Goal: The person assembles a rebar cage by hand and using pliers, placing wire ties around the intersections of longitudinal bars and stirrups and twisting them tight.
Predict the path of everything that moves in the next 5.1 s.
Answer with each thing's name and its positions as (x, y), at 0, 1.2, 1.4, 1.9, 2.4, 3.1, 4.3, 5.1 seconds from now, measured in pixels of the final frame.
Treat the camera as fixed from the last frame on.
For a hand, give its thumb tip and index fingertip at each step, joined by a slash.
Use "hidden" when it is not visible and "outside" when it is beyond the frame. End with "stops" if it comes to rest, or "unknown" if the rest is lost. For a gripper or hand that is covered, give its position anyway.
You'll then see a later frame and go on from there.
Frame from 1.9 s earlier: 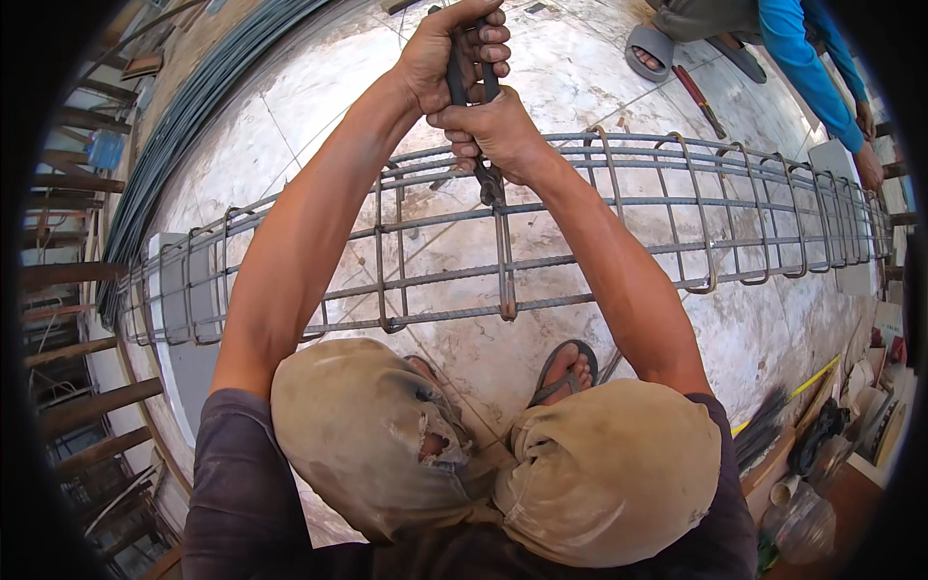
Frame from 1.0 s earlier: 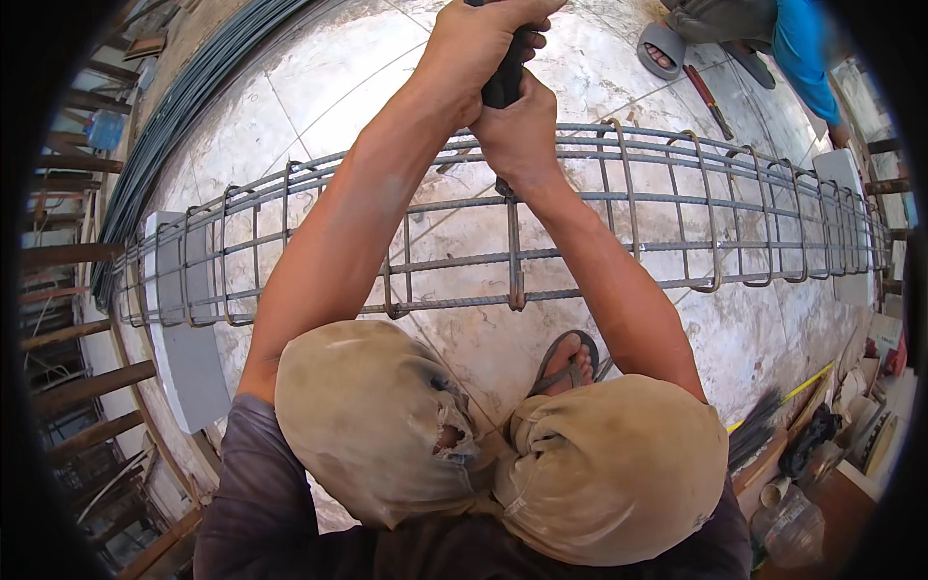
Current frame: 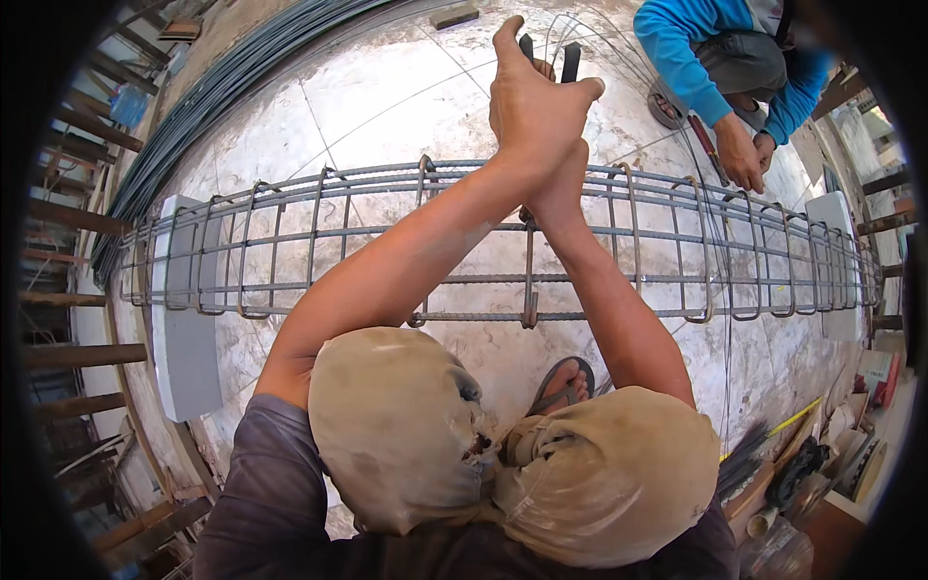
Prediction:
black pliers with orange bands: (558, 75) (546, 115) (588, 149) (698, 214) hidden hidden (702, 438) (702, 438)
thin tie wire strands: (577, 32) (589, 62) (491, 53) (452, 121) (446, 92) (419, 39) hidden hidden
left hand: (606, 83)/(537, 37) outside outside (384, 39)/(399, 52) (353, 67)/(370, 78) (461, 60)/(489, 90) unknown
right hand: (501, 142)/(515, 128) (496, 124)/(515, 155) (541, 162)/(578, 188) (680, 193)/(667, 206) (676, 433)/(684, 442) (701, 55)/(683, 32) unknown

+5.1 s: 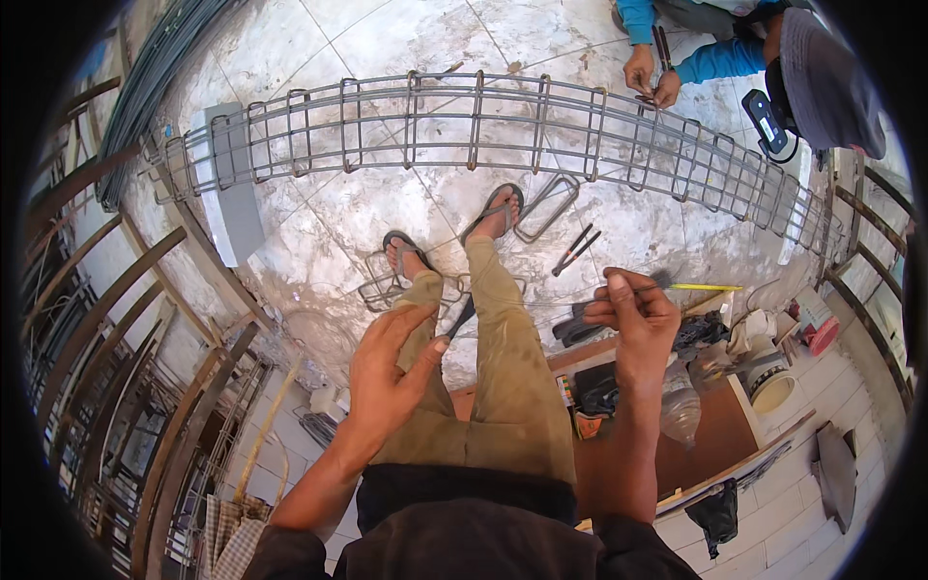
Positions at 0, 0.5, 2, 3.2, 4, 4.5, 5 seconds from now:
thin tie wire strands: (592, 287) (436, 381) (501, 174) (503, 167) (516, 157) (528, 164) (532, 158)
left hand: (441, 341)/(428, 304) (428, 395)/(434, 395) (500, 186)/(501, 175) (505, 180)/(507, 171) (516, 168)/(523, 160) (541, 166)/(539, 154) (538, 165)/(537, 154)
right hand: (613, 276)/(604, 275) (444, 356)/(440, 353) (545, 136)/(550, 129) (544, 134)/(548, 132) (545, 133)/(548, 132) (542, 131)/(545, 131) (532, 163)/(531, 136)

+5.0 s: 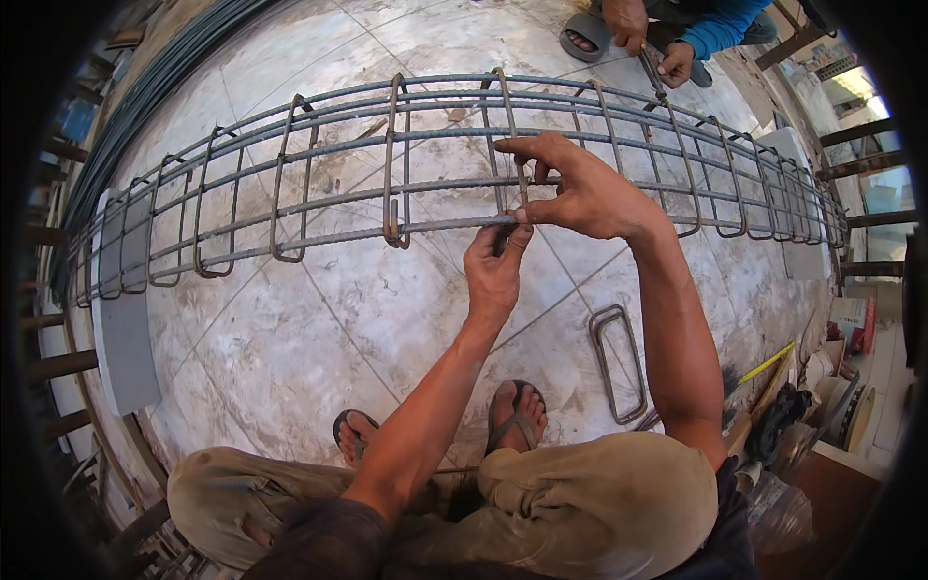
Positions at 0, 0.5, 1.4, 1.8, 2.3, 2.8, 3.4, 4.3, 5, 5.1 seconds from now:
thin tie wire strands: (510, 220) (526, 219) (527, 220) (527, 217) (534, 220) (521, 231) (529, 236) (514, 232) (523, 241) (525, 241)
left hand: (526, 227)/(518, 215) (526, 229)/(519, 217) (525, 225)/(517, 232) (520, 222)/(517, 241) (526, 221)/(517, 225) (520, 247)/(513, 233) (601, 302)/(579, 312) (512, 225)/(523, 238) (541, 245)/(533, 253) (540, 245)/(533, 251)
right hand: (515, 202)/(501, 147) (554, 224)/(553, 221) (529, 212)/(530, 213) (530, 217)/(528, 200) (550, 219)/(551, 206) (540, 242)/(536, 234) (536, 243)/(547, 260) (619, 354)/(610, 362) (668, 429)/(670, 410) (669, 434)/(669, 414)

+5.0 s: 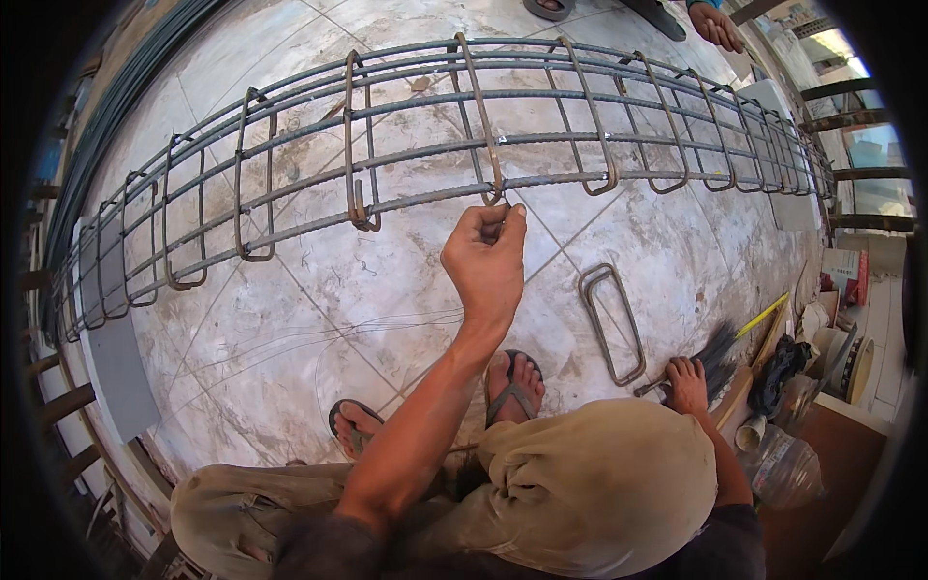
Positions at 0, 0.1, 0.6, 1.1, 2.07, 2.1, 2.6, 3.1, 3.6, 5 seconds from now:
black pliers with orange bands: (660, 386) (663, 383) (655, 374) (581, 275) (545, 288) (542, 293) (543, 285) (562, 268) (545, 284) (558, 272)
thin tie wire strands: (500, 206) (502, 205) (507, 204) (512, 213) (509, 214) (509, 214) (515, 223) stops
left hand: (519, 208)/(512, 217) (518, 208)/(511, 215) (519, 210)/(514, 213) (525, 219)/(518, 214) (551, 186)/(563, 226) (551, 185)/(560, 226) (555, 184)/(567, 221) (565, 184)/(559, 225) (541, 188)/(570, 229) (531, 201)/(580, 201)
right hand: (669, 387)/(669, 368) (670, 392)/(669, 372) (659, 392)/(663, 383) (578, 274)/(568, 241) (555, 262)/(549, 283) (554, 265)/(548, 284) (573, 307)/(565, 320) (592, 302)/(607, 276) (577, 325)/(584, 332) (575, 315)/(588, 310)

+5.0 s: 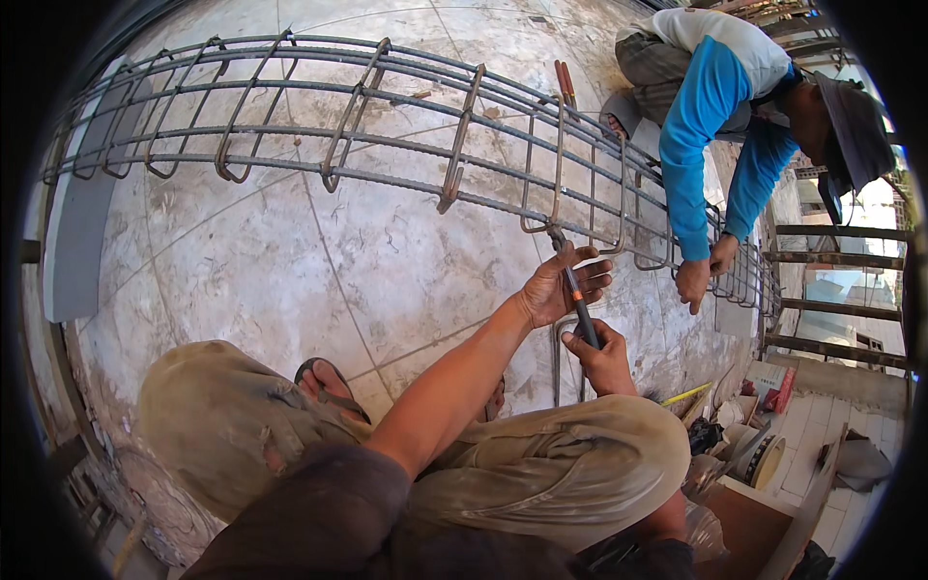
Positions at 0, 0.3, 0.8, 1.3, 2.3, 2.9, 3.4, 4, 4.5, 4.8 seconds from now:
black pliers with orange bands: (576, 294) (574, 297) (574, 297) (635, 311) (592, 369) (590, 376) stops
thin tie wire strands: (547, 249) (544, 247) (547, 247) (624, 297) hidden outside outside outside (514, 4) (517, 7)
left hand: (568, 240)/(595, 253) (566, 238)/(584, 258) (578, 229)/(560, 268) (651, 313)/(620, 309) unknown
right hand: (565, 335)/(572, 336) (568, 337)/(571, 343) (573, 331)/(582, 346) (634, 346)/(613, 361) (598, 377)/(620, 366) (559, 88)/(548, 83) (551, 88)/(536, 94) stops

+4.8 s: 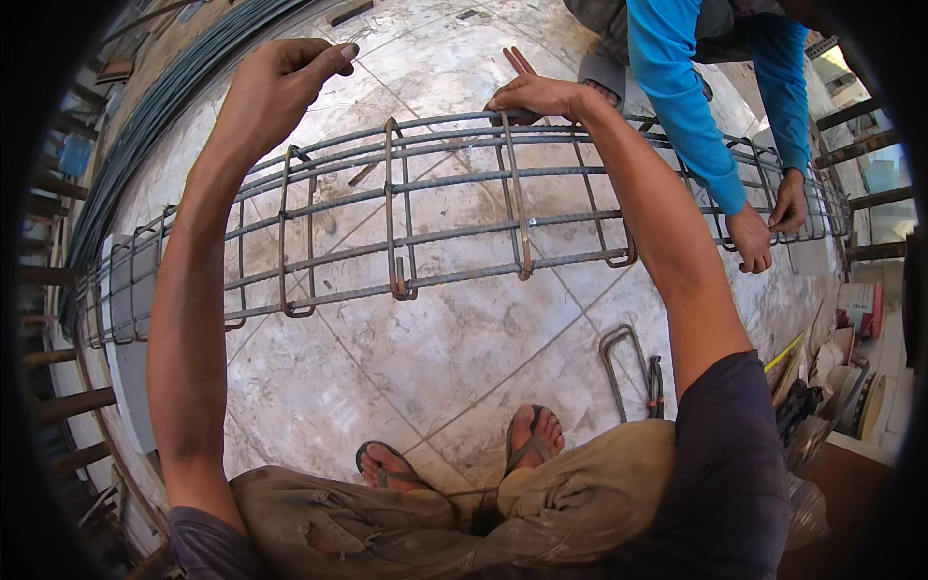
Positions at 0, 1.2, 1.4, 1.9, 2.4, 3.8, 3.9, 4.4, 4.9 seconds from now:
thin tie wire strands: (358, 55) (465, 103) (456, 111) (458, 108) (467, 114) (491, 106) (494, 107) (493, 96) (508, 114)
left hand: (357, 54)/(337, 69) (440, 128)/(433, 122) (423, 128)/(414, 127) (426, 126)/(418, 125) (430, 145)/(421, 136) (496, 118)/(469, 125) (502, 121)/(471, 130) (505, 121)/(481, 130) (501, 112)/(472, 116)
right hand: (489, 101)/(488, 112) (476, 97)/(481, 96) (490, 86)/(493, 82) (493, 107)/(489, 104) (492, 85)/(491, 84) (492, 86)/(495, 83) (492, 86)/(497, 84) (491, 70)/(485, 66) (530, 129)/(523, 123)

